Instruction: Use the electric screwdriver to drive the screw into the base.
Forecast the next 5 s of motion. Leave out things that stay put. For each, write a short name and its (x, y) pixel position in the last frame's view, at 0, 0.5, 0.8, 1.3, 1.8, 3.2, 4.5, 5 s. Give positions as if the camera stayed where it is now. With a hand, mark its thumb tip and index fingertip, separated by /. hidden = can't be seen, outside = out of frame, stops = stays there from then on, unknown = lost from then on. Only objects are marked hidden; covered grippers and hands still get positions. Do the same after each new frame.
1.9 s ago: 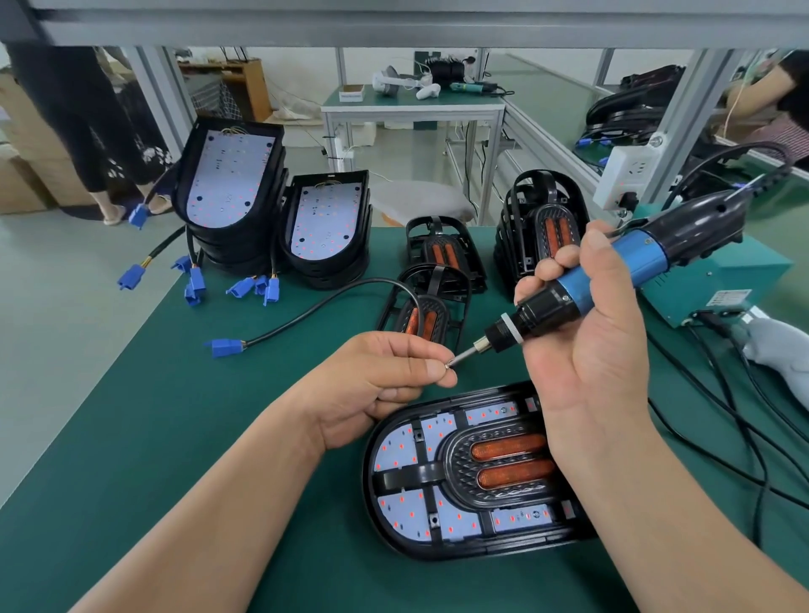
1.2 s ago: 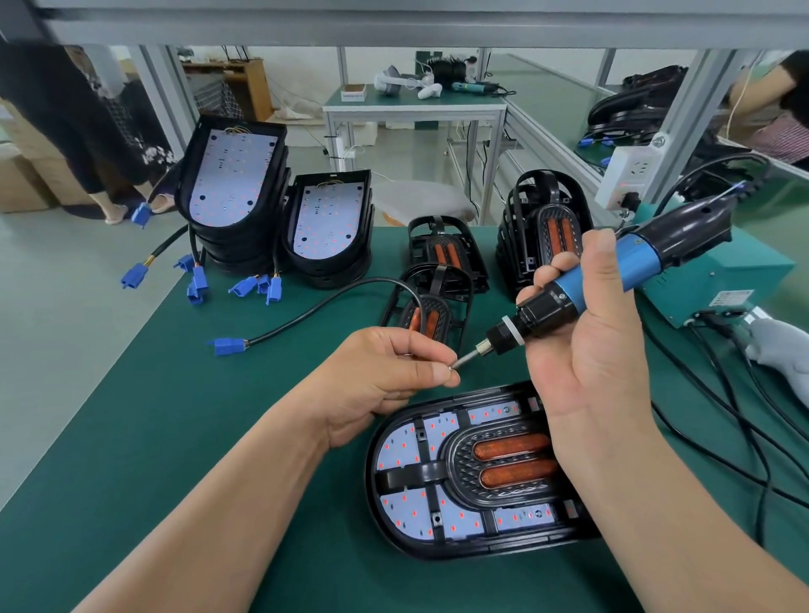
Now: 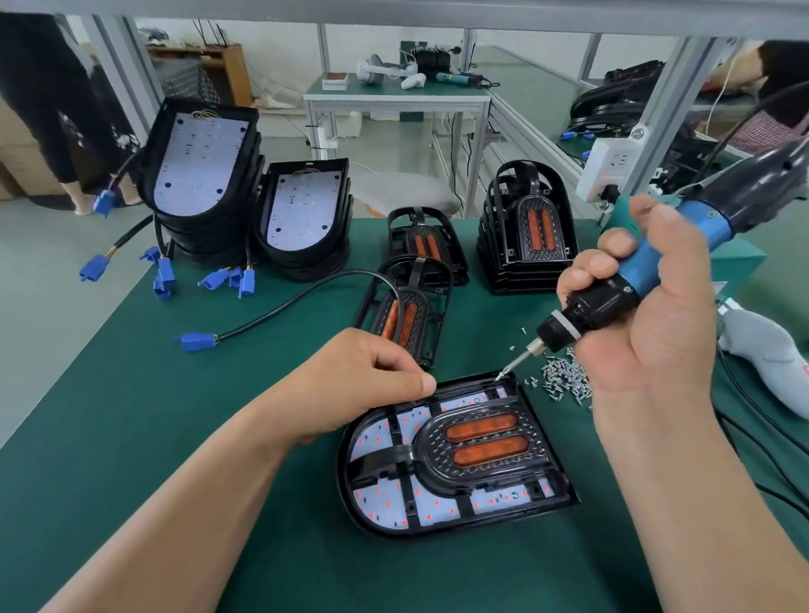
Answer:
blue and black electric screwdriver: (670, 250) (646, 250) (634, 253) (613, 257) (587, 258) (617, 255) (593, 253) (583, 252)
black LED lamp assembly with orange strips and cable: (453, 452) (453, 452) (453, 452) (452, 455) (450, 458) (453, 479) stops
small silver screw: (499, 377) (500, 387) (495, 392) (492, 395) (487, 400) hidden hidden hidden
left hand: (435, 381)/(424, 393) (435, 380)/(426, 390) (434, 381)/(425, 393) (446, 389)/(428, 399) (442, 395)/(416, 409) (392, 343)/(405, 342) (408, 357)/(424, 354) (413, 361)/(425, 356)
right hand: (639, 215)/(631, 211) (604, 226)/(601, 212) (587, 229)/(588, 214) (561, 240)/(556, 217) (528, 250)/(532, 225) (598, 223)/(575, 223) (570, 214)/(559, 225) (557, 218)/(550, 227)

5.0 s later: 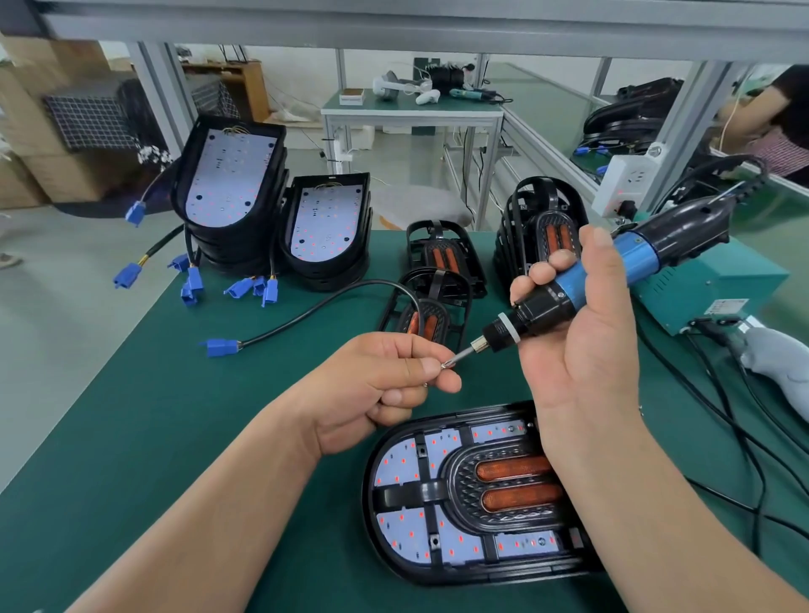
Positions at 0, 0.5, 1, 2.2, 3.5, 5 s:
blue and black electric screwdriver: (607, 269) (603, 264) (604, 262) (602, 269) (538, 292) (505, 328)
small silver screw: (444, 367) (445, 368) (443, 367) (444, 375) (428, 442) (425, 446)
left hand: (436, 372)/(448, 367) (435, 375)/(445, 368) (434, 372)/(450, 362) (439, 394)/(440, 397) (410, 428)/(415, 431) (413, 424)/(417, 427)
right hand: (581, 235)/(573, 244) (575, 230)/(571, 235) (583, 227)/(569, 233) (580, 237)/(566, 244) (488, 280)/(495, 262) (453, 343)/(445, 278)

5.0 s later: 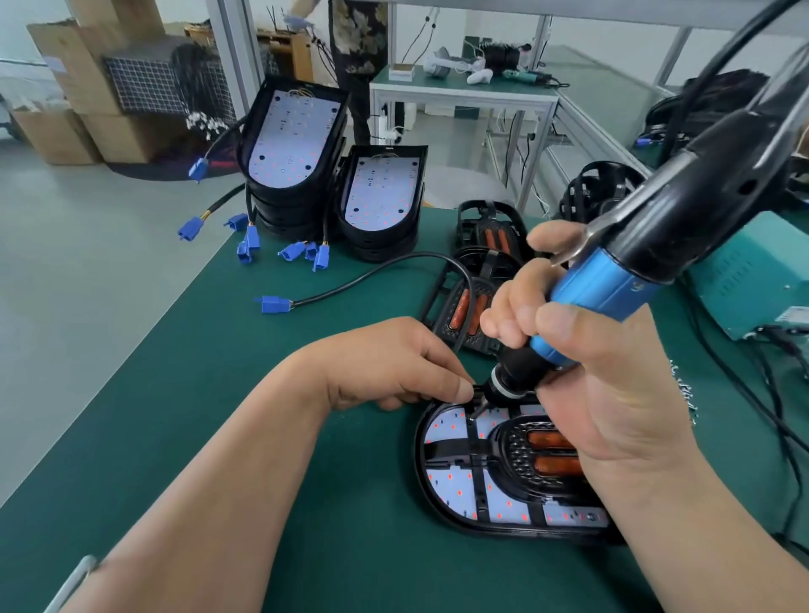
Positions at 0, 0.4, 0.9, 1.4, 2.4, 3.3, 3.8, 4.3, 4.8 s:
blue and black electric screwdriver: (592, 301) (671, 266) (712, 266) (732, 266) (719, 276) (710, 273) (711, 274) (714, 275) (658, 281)
small silver screw: hidden hidden hidden hidden (511, 361) (512, 362) (513, 357) (506, 374) (491, 449)
left hand: (462, 396)/(465, 400) (444, 335)/(440, 345) (440, 337)/(426, 347) (467, 322)/(465, 339) (503, 356)/(506, 374) (509, 358)/(505, 372) (506, 346)/(510, 366) (491, 377)/(487, 387) (472, 382)/(472, 392)
right hand: (531, 313)/(531, 246) (625, 239)/(624, 217) (665, 237)/(669, 214) (686, 233)/(690, 215) (681, 237)/(678, 235) (682, 233)/(668, 236) (701, 232)/(669, 242) (696, 230)/(669, 234) (616, 252)/(601, 239)

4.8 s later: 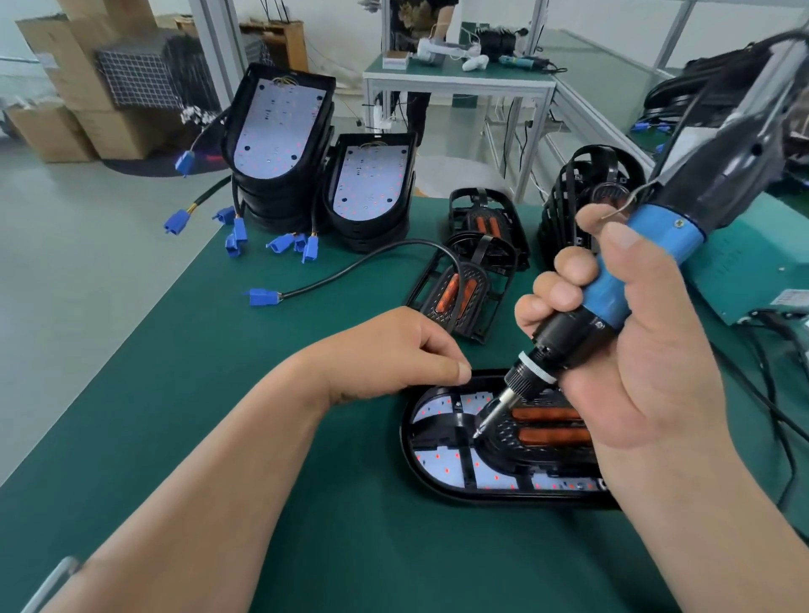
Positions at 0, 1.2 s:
blue and black electric screwdriver: (642, 263) (585, 288)
small silver screw: (474, 439) (470, 476)
right hand: (599, 234)/(584, 221) (532, 287)/(507, 248)

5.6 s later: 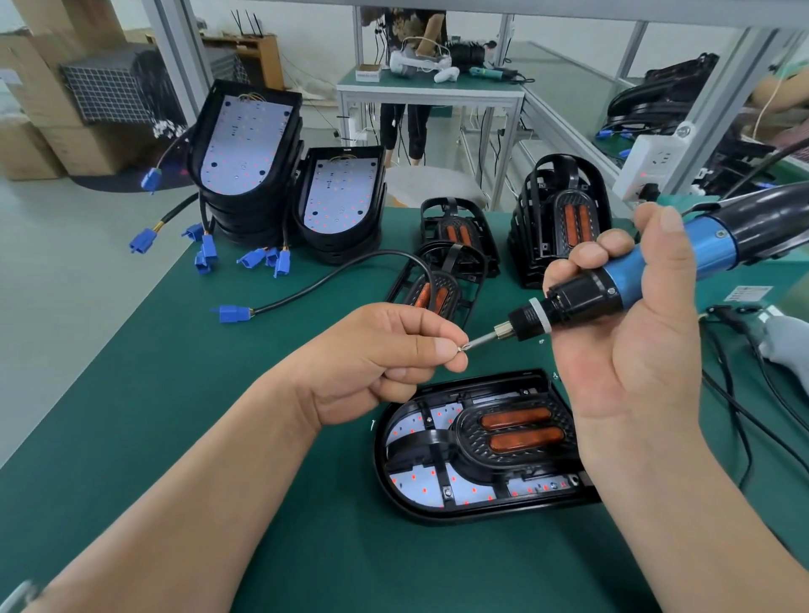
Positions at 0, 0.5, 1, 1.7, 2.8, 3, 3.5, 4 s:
blue and black electric screwdriver: (670, 260) (654, 257) (651, 255) (701, 248) (765, 299) (758, 304) (758, 335) (772, 318)
small silver screw: (461, 349) (463, 352) (461, 342) (486, 344) (571, 471) (571, 475) (574, 487) (573, 483)
left hand: (447, 356)/(460, 350) (451, 364)/(460, 351) (452, 349)/(456, 345) (454, 370)/(445, 380) (457, 390)/(453, 393) stops
right hand: (659, 219)/(624, 239) (651, 219)/(618, 220) (622, 229)/(619, 226) (666, 213)/(656, 217) (693, 285)/(673, 255) (682, 295)/(664, 258) (686, 324)/(640, 289) (734, 287)/(631, 257)

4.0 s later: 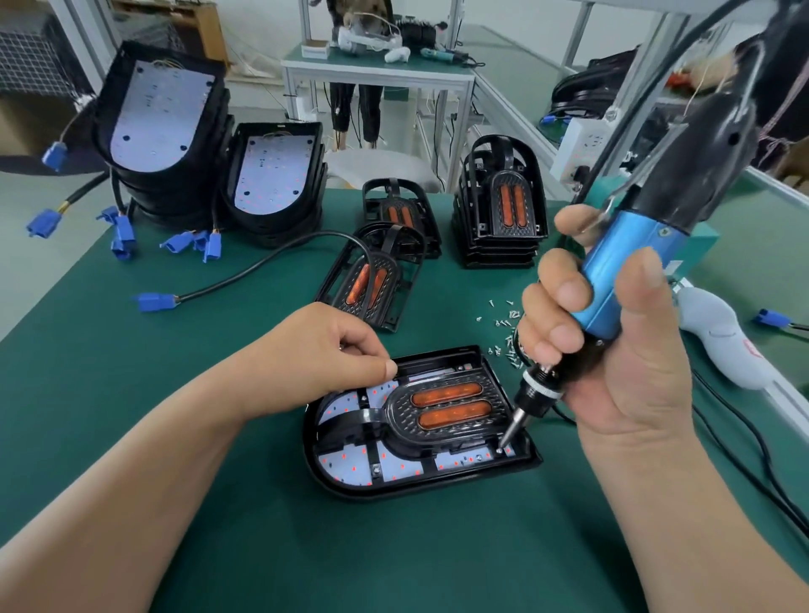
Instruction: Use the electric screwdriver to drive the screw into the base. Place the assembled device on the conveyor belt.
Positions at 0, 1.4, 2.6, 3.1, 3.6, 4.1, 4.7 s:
blue and black electric screwdriver: (623, 272) (711, 358) (678, 362) stops
black LED lamp assembly with orange strips and cable: (417, 421) (417, 421) (417, 421) (417, 421) (421, 425) (418, 396) (399, 294)
left hand: (395, 368)/(381, 374) (396, 364)/(389, 366) (367, 333)/(349, 339) (378, 341)/(368, 345) (386, 373)/(382, 345) (382, 356)/(350, 373) (352, 287)/(314, 322)
right hand: (616, 251)/(538, 228) (660, 357)/(674, 339) (489, 281)/(481, 258) (390, 211)/(388, 189) (463, 212)/(446, 188) (508, 291)/(481, 269) (465, 269)/(492, 226)

